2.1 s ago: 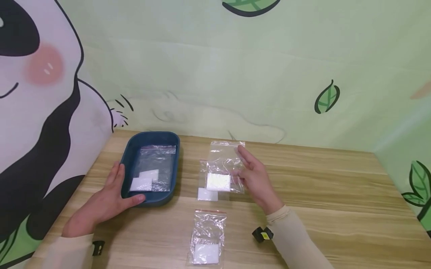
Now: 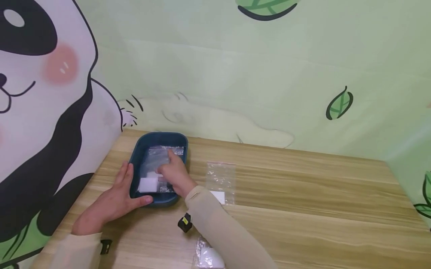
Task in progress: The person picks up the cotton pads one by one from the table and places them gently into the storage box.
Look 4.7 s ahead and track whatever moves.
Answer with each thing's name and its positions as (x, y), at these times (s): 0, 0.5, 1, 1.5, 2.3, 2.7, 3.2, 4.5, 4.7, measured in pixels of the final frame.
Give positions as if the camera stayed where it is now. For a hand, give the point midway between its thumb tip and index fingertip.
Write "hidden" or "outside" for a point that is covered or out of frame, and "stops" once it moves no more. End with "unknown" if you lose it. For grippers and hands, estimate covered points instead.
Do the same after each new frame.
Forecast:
right hand: (166, 157) (164, 156) (167, 154) (165, 149) (229, 171) (229, 174) (229, 178) (225, 172) (227, 173)

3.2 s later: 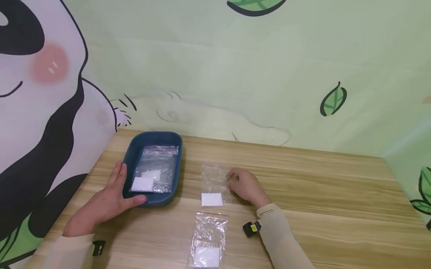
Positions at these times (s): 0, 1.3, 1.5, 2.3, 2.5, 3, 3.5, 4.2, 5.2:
clear zip bag with white cotton pad: (215, 185) (216, 180) (218, 178) (215, 175) (215, 174) (215, 173) (216, 172) (212, 167) (184, 158)
right hand: (224, 177) (220, 170) (222, 172) (221, 169) (221, 168) (223, 165) (225, 163) (222, 159) (196, 150)

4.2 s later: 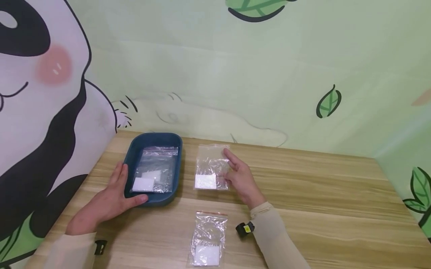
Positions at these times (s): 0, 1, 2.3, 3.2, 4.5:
clear zip bag with white cotton pad: (212, 167) (185, 158) (151, 169) (150, 171) (152, 173)
right hand: (221, 159) (196, 150) (161, 159) (161, 156) (219, 185)

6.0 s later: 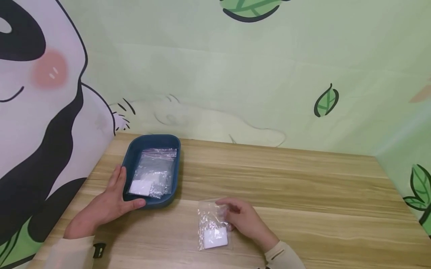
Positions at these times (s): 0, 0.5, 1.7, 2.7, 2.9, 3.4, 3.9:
clear zip bag with white cotton pad: (213, 224) (211, 213) (225, 177) (181, 167) (166, 167) (147, 170) (144, 174)
right hand: (218, 202) (218, 199) (230, 165) (191, 157) (179, 157) (161, 160) (155, 162)

